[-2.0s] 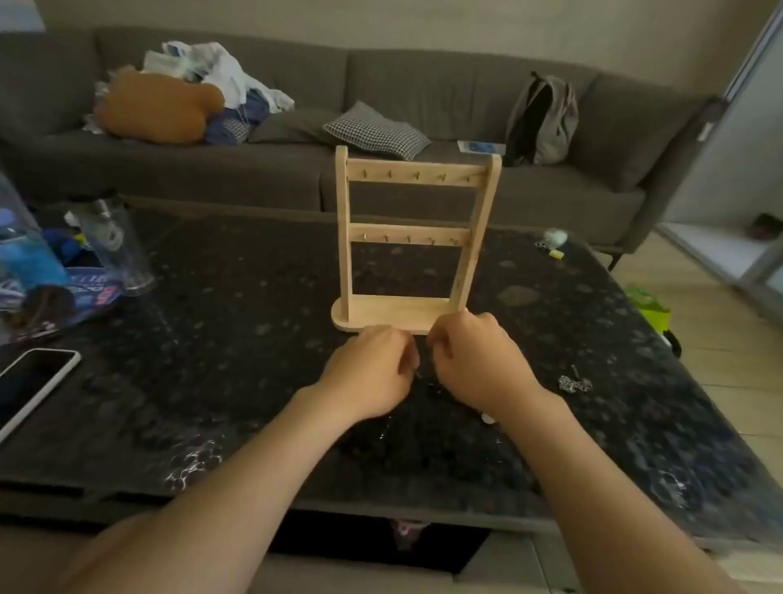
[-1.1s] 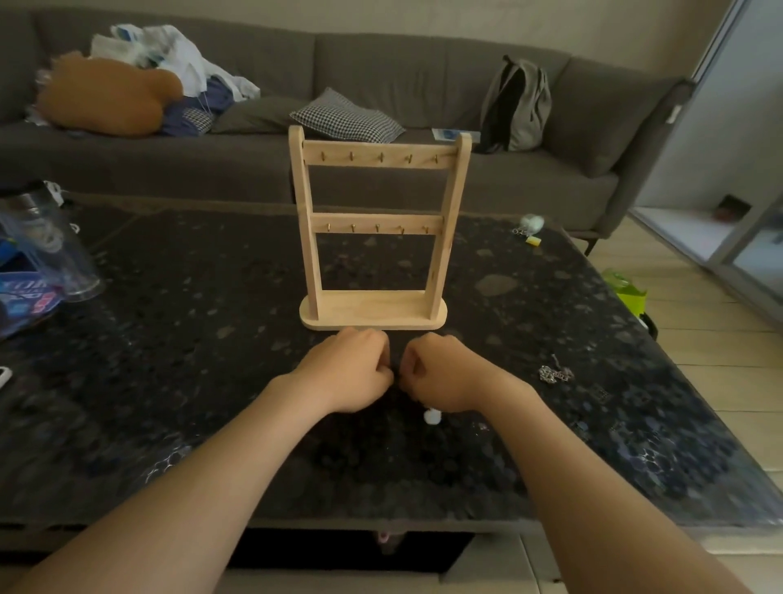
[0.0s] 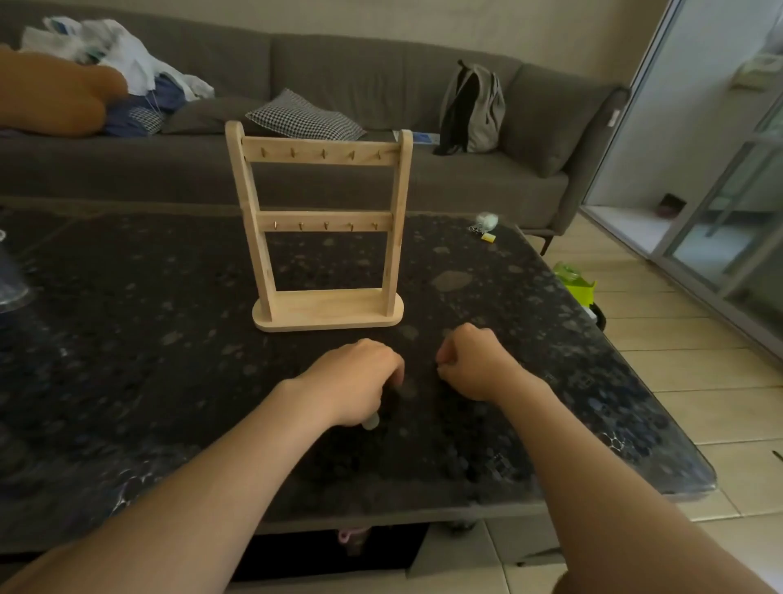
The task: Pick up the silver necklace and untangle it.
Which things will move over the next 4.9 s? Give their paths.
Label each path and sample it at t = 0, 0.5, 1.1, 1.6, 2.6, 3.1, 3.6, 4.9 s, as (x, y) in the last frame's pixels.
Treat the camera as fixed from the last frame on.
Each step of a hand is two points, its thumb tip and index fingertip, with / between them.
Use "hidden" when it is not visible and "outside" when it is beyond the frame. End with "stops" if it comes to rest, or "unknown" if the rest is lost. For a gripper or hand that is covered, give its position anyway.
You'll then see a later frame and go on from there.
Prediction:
silver chain necklace: hidden (394, 367) (386, 332) (376, 312) (366, 316) (361, 319) (366, 315) (358, 313)
left hand: (375, 390)/(404, 376) (363, 395)/(371, 363) (392, 332)/(397, 327) (364, 309)/(375, 307) (356, 307)/(371, 311) (354, 307)/(361, 323) (357, 301)/(357, 299) (352, 304)/(364, 311)
right hand: (446, 368)/(441, 361) (396, 346)/(389, 357) (387, 312)/(393, 344) (391, 314)/(377, 321) (384, 317)/(372, 317) (378, 316)/(372, 323) (378, 311)/(368, 308) (373, 304)/(364, 325)

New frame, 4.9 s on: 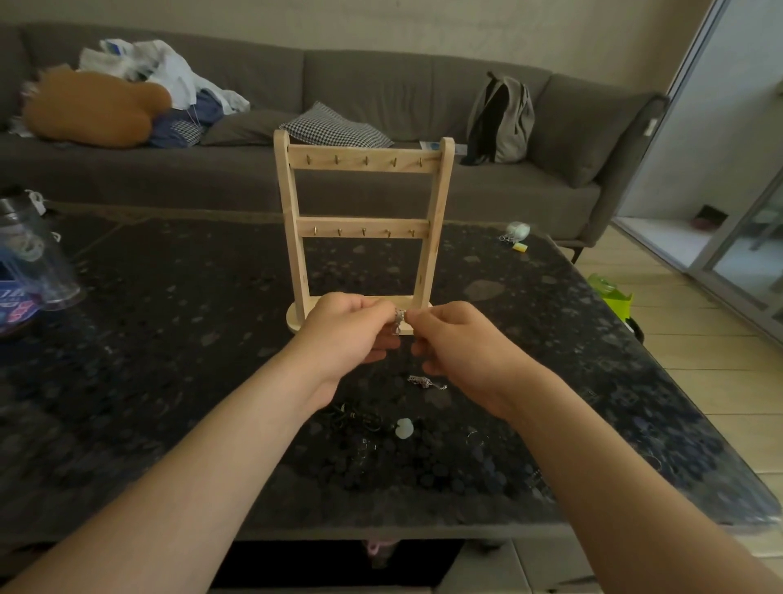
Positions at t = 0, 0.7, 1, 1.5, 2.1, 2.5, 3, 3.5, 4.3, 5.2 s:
silver chain necklace: (400, 320) (402, 323) (398, 323) (391, 305) (394, 308) (391, 300) (390, 317) (408, 316) (401, 285) (397, 304)
left hand: (390, 310)/(402, 318) (391, 323)/(397, 312) (383, 312)/(394, 311) (381, 276)/(395, 296) (391, 288)/(412, 299) (398, 325)/(404, 293) (379, 313)/(390, 274) (399, 302)/(406, 304) (387, 286)/(388, 282) (400, 304)/(385, 265)
right hand: (412, 311)/(401, 332) (412, 307)/(404, 321) (412, 303)/(408, 319) (414, 300)/(396, 316) (395, 324)/(396, 323) (403, 317)/(394, 319) (414, 313)/(401, 318) (422, 285)/(398, 315) (420, 283)/(414, 285) (406, 297)/(400, 304)

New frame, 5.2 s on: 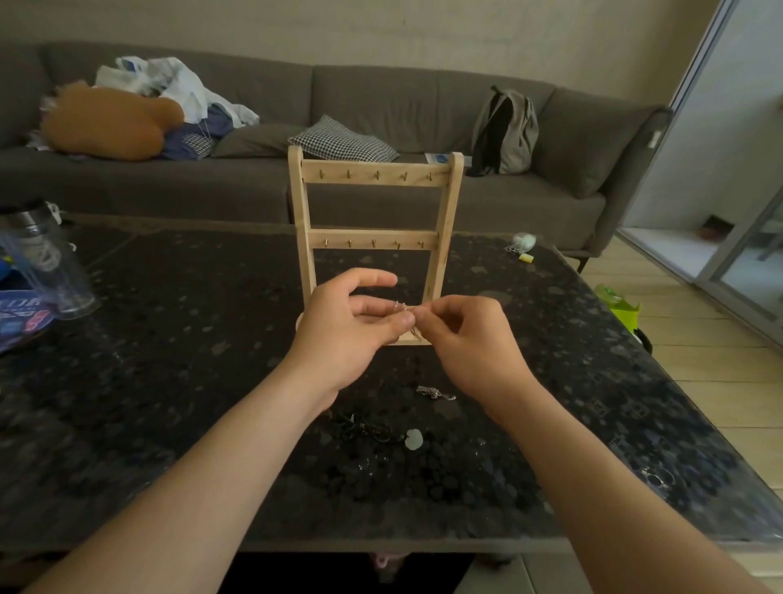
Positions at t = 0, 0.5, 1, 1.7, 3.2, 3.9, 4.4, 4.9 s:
silver chain necklace: (407, 315) (402, 328) (402, 328) (404, 332) (402, 317) (401, 326) (411, 319) (397, 304)
left hand: (410, 315)/(396, 276) (393, 313)/(410, 303) (397, 314)/(399, 316) (403, 311)/(406, 324) (392, 298)/(407, 310) (392, 299)/(408, 315) (395, 294)/(410, 316) (379, 300)/(379, 294)
right hand: (416, 308)/(410, 315) (416, 312)/(407, 319) (415, 311)/(411, 319) (426, 303)/(409, 334) (414, 316)/(398, 343) (418, 315)/(404, 311) (433, 308)/(411, 307) (429, 307)/(409, 304)

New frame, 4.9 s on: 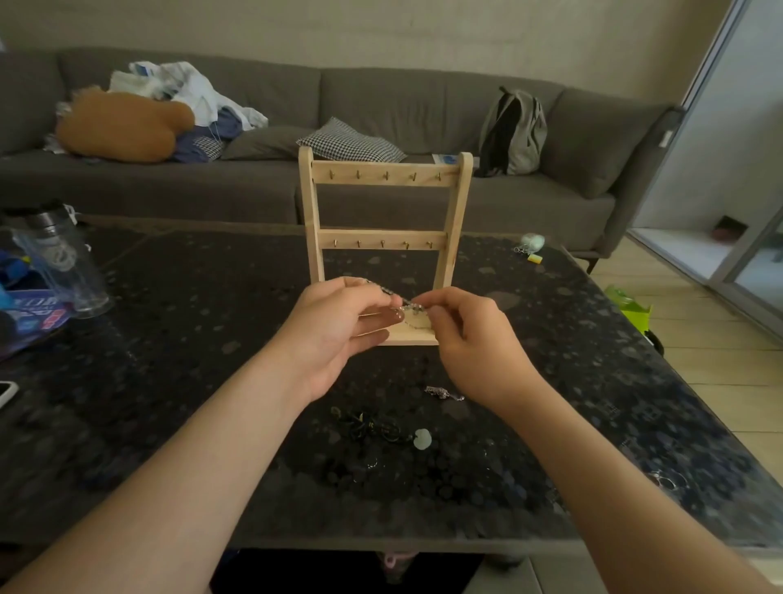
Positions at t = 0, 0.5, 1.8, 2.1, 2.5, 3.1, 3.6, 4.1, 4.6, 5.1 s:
silver chain necklace: (406, 304) (396, 318) (395, 326) (400, 326) (391, 322) (403, 311) (392, 305) (385, 327) (411, 328) (421, 320)
left hand: (389, 299)/(389, 294) (381, 303)/(368, 288) (392, 302)/(413, 306) (407, 307)/(411, 315) (385, 293)/(384, 324) (401, 284)/(416, 312) (381, 287)/(382, 304) (368, 297)/(365, 295) (392, 323)/(403, 314) (408, 315)/(419, 329)
right hand: (438, 307)/(418, 304) (430, 322)/(422, 331) (418, 318)/(410, 328) (418, 318)/(407, 329) (408, 317)/(407, 331) (405, 310)/(406, 318) (423, 298)/(413, 309) (434, 313)/(426, 319) (441, 289)/(428, 292) (445, 288)/(430, 289)

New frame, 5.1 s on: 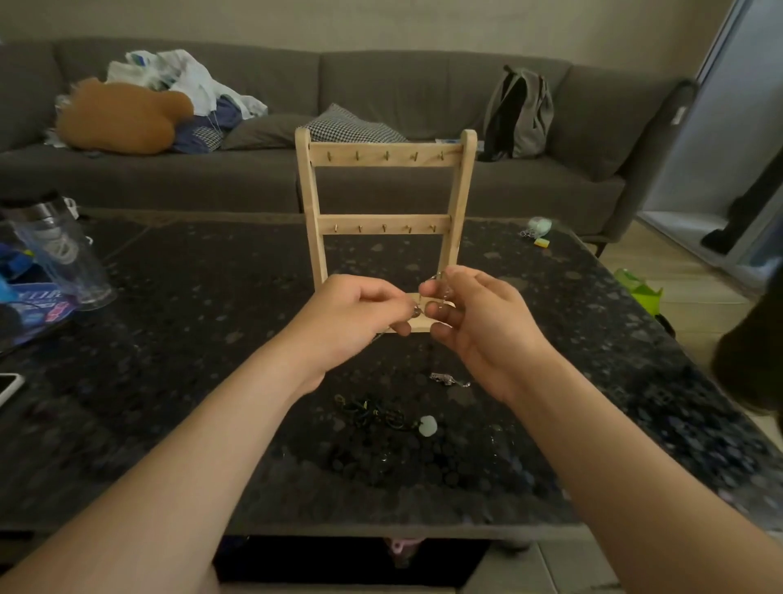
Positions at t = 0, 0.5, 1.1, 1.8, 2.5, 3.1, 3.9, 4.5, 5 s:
silver chain necklace: (425, 305) (406, 312) (408, 330) (407, 310) (389, 305) (397, 303) (404, 308) (392, 313) (392, 324)
left hand: (411, 299)/(422, 314) (400, 299)/(407, 324) (402, 308)/(414, 317) (396, 290)/(404, 298) (381, 279)/(384, 281) (402, 285)/(398, 307) (405, 285)/(426, 321) (382, 288)/(383, 303) (370, 294)/(415, 293)
right hand: (449, 272)/(434, 273) (425, 299)/(416, 296) (416, 310)/(416, 322) (421, 312)/(422, 319) (424, 307)/(407, 315) (429, 295)/(412, 305) (421, 281)/(405, 289) (411, 296)/(402, 305) (415, 307)/(399, 315)

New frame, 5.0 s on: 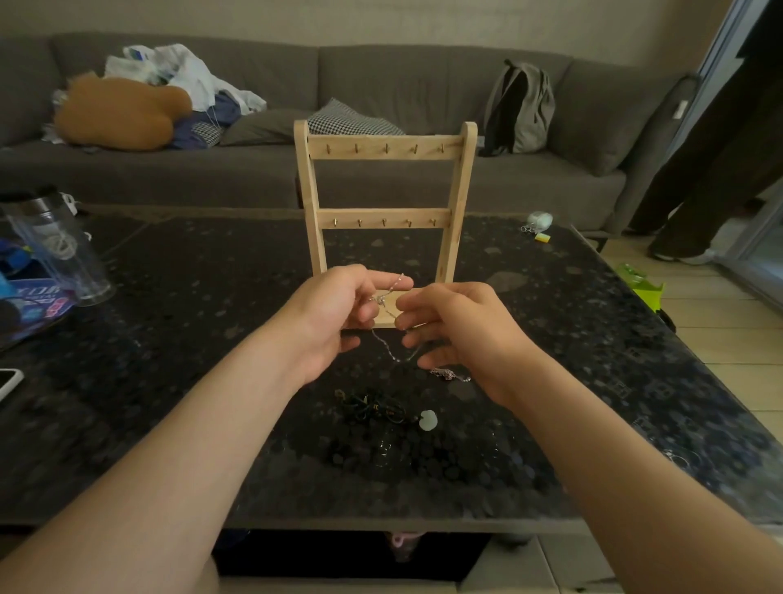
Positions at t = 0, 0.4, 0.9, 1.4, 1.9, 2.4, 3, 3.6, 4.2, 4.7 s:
silver chain necklace: (391, 318) (401, 322) (405, 299) (403, 305) (399, 310) (399, 316) (401, 321) (408, 328) (397, 324) (405, 349)
left hand: (370, 288)/(415, 287) (381, 299)/(423, 279) (392, 298)/(410, 255) (401, 299)/(403, 257) (400, 294)/(404, 271) (398, 298)/(402, 270) (399, 299)/(405, 279) (423, 285)/(421, 300) (410, 275)/(408, 282) (390, 280)/(404, 302)
right hand: (415, 301)/(398, 309) (406, 296)/(390, 313) (412, 302)/(402, 302) (416, 303)/(403, 307) (416, 301)/(415, 296) (406, 299)/(408, 295) (413, 299)/(410, 313) (428, 292)/(408, 313) (424, 287)/(428, 308) (420, 287)/(408, 296)

